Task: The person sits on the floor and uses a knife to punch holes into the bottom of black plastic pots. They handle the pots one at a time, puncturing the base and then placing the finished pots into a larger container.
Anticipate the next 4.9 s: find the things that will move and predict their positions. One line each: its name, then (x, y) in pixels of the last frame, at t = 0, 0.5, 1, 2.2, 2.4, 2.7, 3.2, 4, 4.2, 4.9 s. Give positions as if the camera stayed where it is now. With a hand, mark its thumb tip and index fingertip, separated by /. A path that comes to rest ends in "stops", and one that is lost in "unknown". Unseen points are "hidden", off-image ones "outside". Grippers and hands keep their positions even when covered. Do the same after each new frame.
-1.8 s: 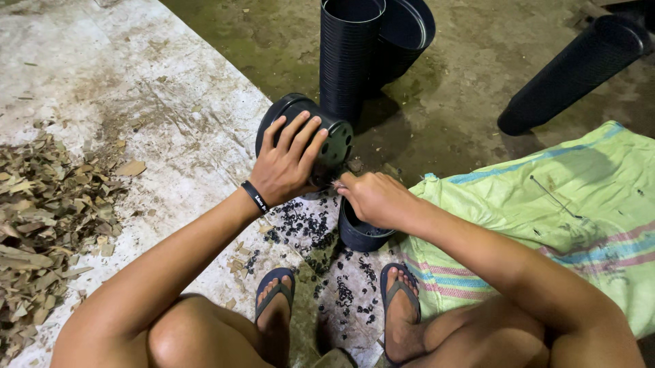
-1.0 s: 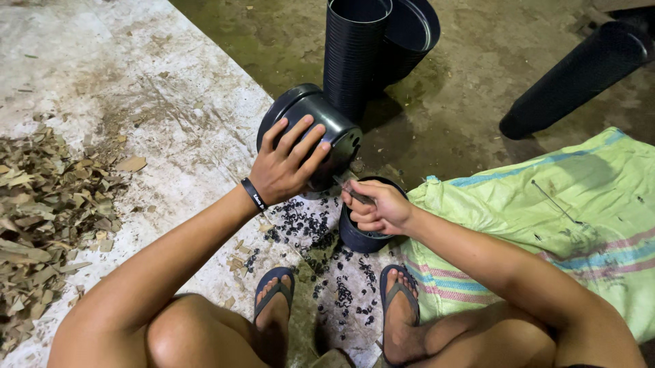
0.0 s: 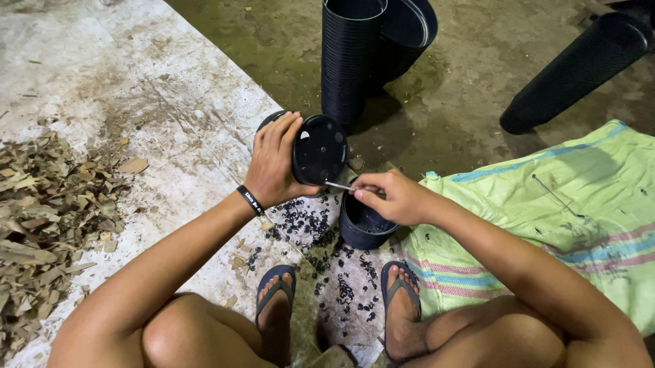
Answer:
small knife: (350, 188) (346, 179) (349, 195) (372, 146) (409, 132) (398, 144) (403, 142) (394, 146) stops
small black plastic pot: (309, 149) (306, 145) (305, 137) (345, 166) (361, 142) (351, 149) (308, 133) (312, 148) stops
small black plastic pot: (368, 217) (368, 217) (368, 217) (368, 217) (368, 217) (368, 217) (368, 217) (371, 202) stops
left hand: (320, 186)/(297, 117) (320, 189)/(304, 119) (324, 181)/(319, 126) (349, 215)/(333, 130) (332, 161)/(298, 105) (321, 178)/(307, 119) (318, 175)/(293, 107) (369, 236)/(367, 236) (365, 234)/(367, 235) (354, 242)/(362, 240)
right hand: (356, 196)/(355, 196) (355, 186)/(358, 187) (351, 188)/(351, 208) (346, 201)/(364, 146) (383, 154)/(385, 135) (377, 180)/(376, 143) (391, 162)/(385, 143) (379, 163)/(377, 155) stops

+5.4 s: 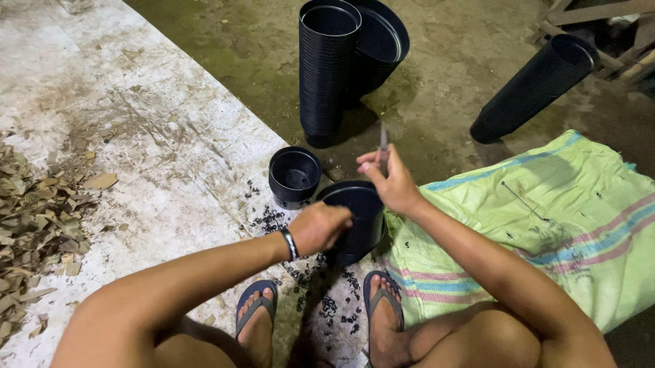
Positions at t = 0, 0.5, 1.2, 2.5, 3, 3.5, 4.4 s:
small knife: (384, 149) (374, 154) (356, 170) (342, 187) (336, 183) (339, 184) (328, 192)
small black plastic pot: (350, 220) (327, 167) (334, 194) (337, 207) (330, 203) (308, 173) (297, 167)
left hand: (345, 225)/(348, 220) (281, 157)/(289, 163) (326, 237)/(317, 149) (329, 245)/(332, 167) (326, 233)/(327, 163) (317, 194)/(334, 161) (306, 194)/(321, 160)
right hand: (366, 165)/(369, 158) (342, 208)/(368, 138) (338, 231)/(346, 158) (347, 194)/(350, 177) (339, 187)/(357, 183) (338, 187)/(349, 199) (329, 189)/(326, 199)

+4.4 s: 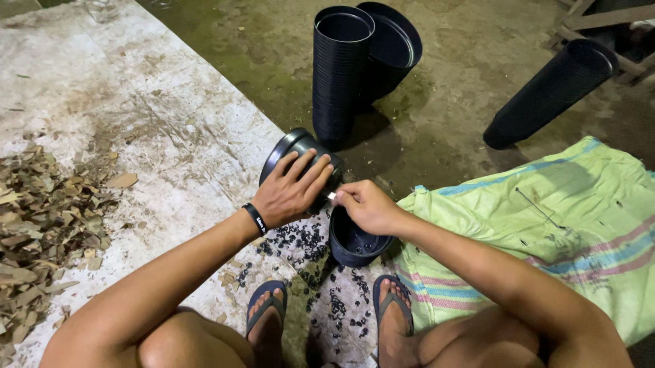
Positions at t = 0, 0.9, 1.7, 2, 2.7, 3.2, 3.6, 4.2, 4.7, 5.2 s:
small knife: (335, 196) (334, 193) (360, 180) (364, 183) (355, 185) (356, 190) (357, 180) (350, 179) (353, 177) (355, 165)
small black plastic pot: (302, 170) (307, 168) (308, 183) (314, 189) (320, 192) (309, 181) (306, 177) (300, 162) (302, 162) (306, 159)
left hand: (313, 197)/(328, 165) (314, 192)/(330, 166) (312, 221)/(298, 148) (312, 228)/(310, 154) (321, 228)/(327, 159) (302, 228)/(338, 173) (309, 226)/(324, 160) (310, 196)/(323, 158) (312, 197)/(326, 159) (311, 184)/(329, 159)
right hand: (336, 193)/(333, 203) (340, 190)/(342, 211) (370, 194)/(370, 187) (370, 189)/(372, 178) (360, 191)/(366, 176) (359, 189)/(366, 210) (359, 185)/(360, 180) (355, 176)/(350, 191) (358, 184)/(367, 180) (362, 166)/(360, 185)

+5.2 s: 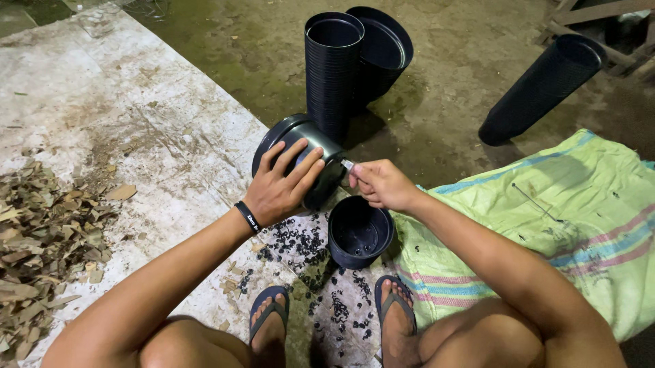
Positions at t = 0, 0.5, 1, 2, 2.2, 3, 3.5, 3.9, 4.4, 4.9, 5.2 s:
small knife: (349, 167) (365, 172) (354, 172) (351, 176) (349, 173) (354, 196) (349, 202) (338, 205) (334, 196) (330, 197) (329, 188)
small black plastic pot: (300, 162) (305, 173) (311, 182) (314, 187) (308, 184) (311, 181) (313, 182) (317, 184) (298, 167) (295, 162) (293, 165)
left hand: (306, 187)/(322, 161) (315, 208)/(291, 139) (318, 217)/(304, 148) (325, 223)/(311, 152) (324, 222)/(313, 154) (318, 217)/(299, 145) (319, 218)/(300, 144) (322, 218)/(305, 147) (317, 208)/(317, 151) (314, 200)/(312, 150) (310, 205)/(298, 141)
right hand: (356, 167)/(355, 186) (368, 170)/(366, 181) (364, 183)/(366, 175) (374, 187)/(365, 170) (370, 188)/(364, 168) (365, 204)/(371, 196) (359, 210)/(362, 202) (346, 215)/(347, 200) (336, 203)/(350, 200) (332, 193)/(331, 212) (350, 202)/(338, 184)

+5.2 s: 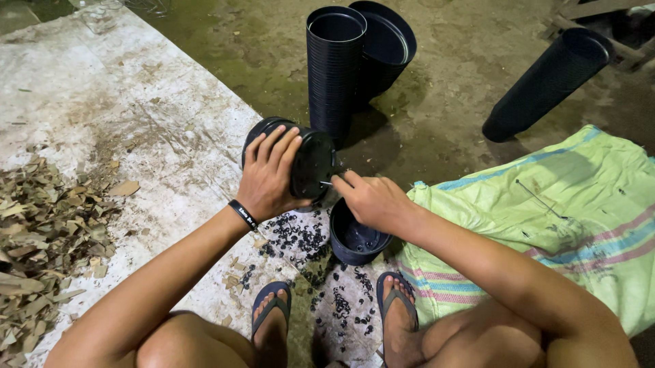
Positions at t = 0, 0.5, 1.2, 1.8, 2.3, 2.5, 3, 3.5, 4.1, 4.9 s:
small knife: (330, 184) (333, 198) (334, 194) (337, 185) (333, 191) (332, 189) (333, 199) (331, 201) (342, 182) (369, 153)
small black plastic pot: (293, 160) (288, 156) (292, 160) (299, 164) (310, 172) (311, 172) (295, 164) (290, 156) (293, 157) (311, 170)
left hand: (310, 201)/(298, 136) (310, 193)/(301, 138) (312, 201)/(304, 146) (314, 198)/(279, 130) (319, 208)/(292, 137) (320, 208)/(296, 137) (307, 199)/(319, 156) (308, 195)/(304, 150) (311, 191)/(268, 124) (321, 209)/(289, 134)
right hand: (350, 198)/(338, 179) (337, 191)/(331, 202) (336, 196)/(340, 204) (354, 187)/(352, 188) (356, 200)/(344, 181) (358, 197)/(340, 177) (338, 205)/(342, 207) (332, 198)/(327, 217) (352, 184)/(348, 200) (343, 190)/(356, 152)

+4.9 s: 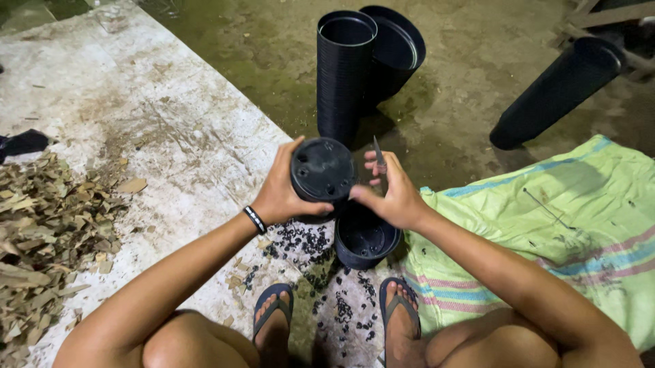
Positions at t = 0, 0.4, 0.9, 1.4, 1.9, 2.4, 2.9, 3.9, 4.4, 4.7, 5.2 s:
small knife: (380, 156) (394, 142) (401, 152) (389, 164) (377, 174) (374, 174) (375, 175) (373, 168) (395, 151) (393, 162) (383, 163)
small black plastic pot: (321, 172) (341, 158) (314, 148) (304, 168) stops
small black plastic pot: (367, 234) (367, 234) (367, 234) (367, 234) (362, 230) (363, 227) (362, 229) (358, 229) (358, 210) (338, 176) (345, 176)
left hand: (330, 210)/(300, 135) (344, 187)/(308, 118) (321, 172)/(320, 158) (340, 215)/(341, 192) (356, 268)/(355, 264) (343, 259)/(356, 257) (339, 265)/(346, 263) (340, 265)/(347, 264) (332, 195)/(332, 195) (299, 167)/(307, 171) (312, 171)/(300, 155)
right hand: (353, 192)/(366, 155) (361, 181)/(377, 143) (384, 161)/(390, 163) (370, 179)/(381, 168) (364, 196)/(375, 183) (363, 195)/(374, 185) (363, 195)/(373, 186) (362, 190)/(372, 180) (378, 163)/(382, 161) (363, 185)/(379, 145) (352, 206)/(374, 143)

